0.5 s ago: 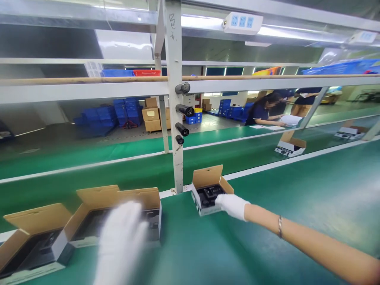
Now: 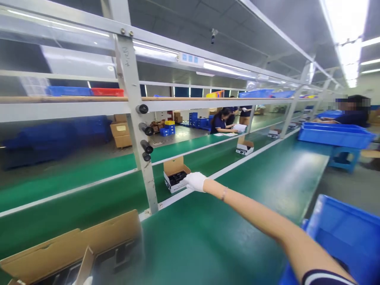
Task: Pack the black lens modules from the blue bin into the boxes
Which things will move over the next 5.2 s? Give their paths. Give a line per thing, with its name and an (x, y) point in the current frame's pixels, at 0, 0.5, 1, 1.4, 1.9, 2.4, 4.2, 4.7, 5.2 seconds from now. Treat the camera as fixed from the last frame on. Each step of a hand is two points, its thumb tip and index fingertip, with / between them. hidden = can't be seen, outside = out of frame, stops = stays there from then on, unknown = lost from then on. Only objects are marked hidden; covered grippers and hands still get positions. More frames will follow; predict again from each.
black lens module with cable: (178, 177) (198, 177) (198, 177) (198, 177) (198, 177) (198, 177) hidden hidden hidden
black lens module with cable: hidden (352, 274) (329, 246) outside (121, 283) (152, 284) (147, 232) (126, 256) (148, 230)
open cardboard box with black tray: (177, 176) (197, 173) stops
right hand: (188, 187)/(188, 184) outside (358, 255)/outside (169, 216)/(176, 216) (145, 165)/(147, 158) outside (158, 223)/(154, 222) (129, 260)/(121, 247) (152, 223)/(153, 225)

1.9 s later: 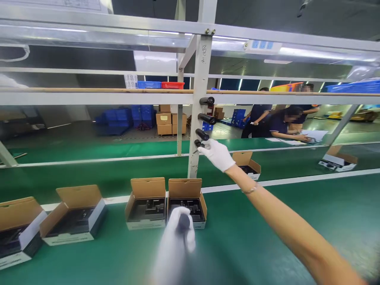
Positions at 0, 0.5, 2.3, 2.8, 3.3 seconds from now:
black lens module with cable: (183, 223) (203, 236) (187, 206) (185, 209) (194, 203)
left hand: (181, 211)/(188, 216) (195, 213)/(208, 232) unknown
right hand: (200, 151)/(202, 146) (209, 241)/(199, 242) (198, 203)/(194, 202) (187, 213)/(180, 203) (198, 200)/(197, 201)

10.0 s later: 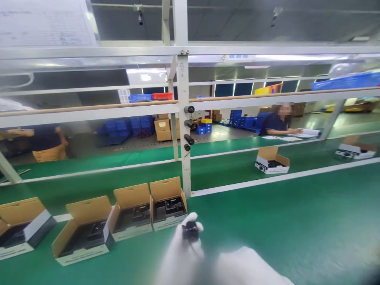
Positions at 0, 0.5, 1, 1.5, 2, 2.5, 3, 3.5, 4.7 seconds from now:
black lens module with cable: (190, 231) (169, 229) (171, 218) (177, 222) (176, 221) (172, 215) (169, 199) (183, 218) (188, 219)
open cardboard box with black tray: (168, 204) (168, 204) (168, 204) (168, 204) (168, 204) (168, 204) (168, 204) (182, 216) (288, 180)
left hand: (182, 224)/(193, 221) (157, 218)/(174, 231) (160, 195)/(172, 213) (166, 202)/(176, 201) (168, 212)/(177, 210) (164, 223)/(182, 248) (146, 258)/(154, 243) (137, 259)/(144, 252) (183, 225)/(189, 218)
right hand: (221, 258)/(227, 277) (185, 150)/(191, 146) (174, 222)/(174, 217) (178, 222)/(173, 217) (178, 228)/(164, 217) (182, 219)/(170, 206) (177, 194)/(174, 193) (193, 212)/(192, 213) (192, 217)/(192, 219)

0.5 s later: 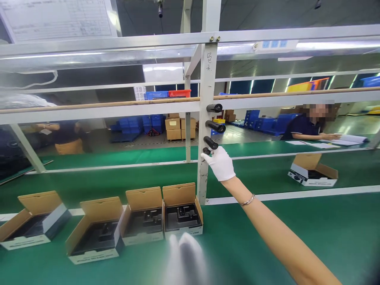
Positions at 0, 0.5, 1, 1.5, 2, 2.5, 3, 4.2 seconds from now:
black lens module with cable: (187, 252) (190, 238) (198, 245) (200, 248) (193, 237) (183, 208) (198, 231) (205, 236)
open cardboard box with black tray: (182, 211) (182, 211) (182, 211) (182, 211) (182, 211) (182, 211) (198, 229) outside
left hand: (173, 235)/(193, 253) (176, 207)/(191, 231) (186, 219)/(195, 216) (188, 233)/(200, 231) (179, 239)/(202, 275) (159, 283)/(167, 261) (149, 282)/(156, 273) (200, 242)/(206, 234)
right hand: (204, 154)/(209, 150) (196, 247)/(194, 239) (198, 245)/(193, 237) (202, 257)/(185, 240) (205, 243)/(190, 225) (191, 202)/(188, 200) (210, 225)/(207, 226) (210, 234)/(210, 235)

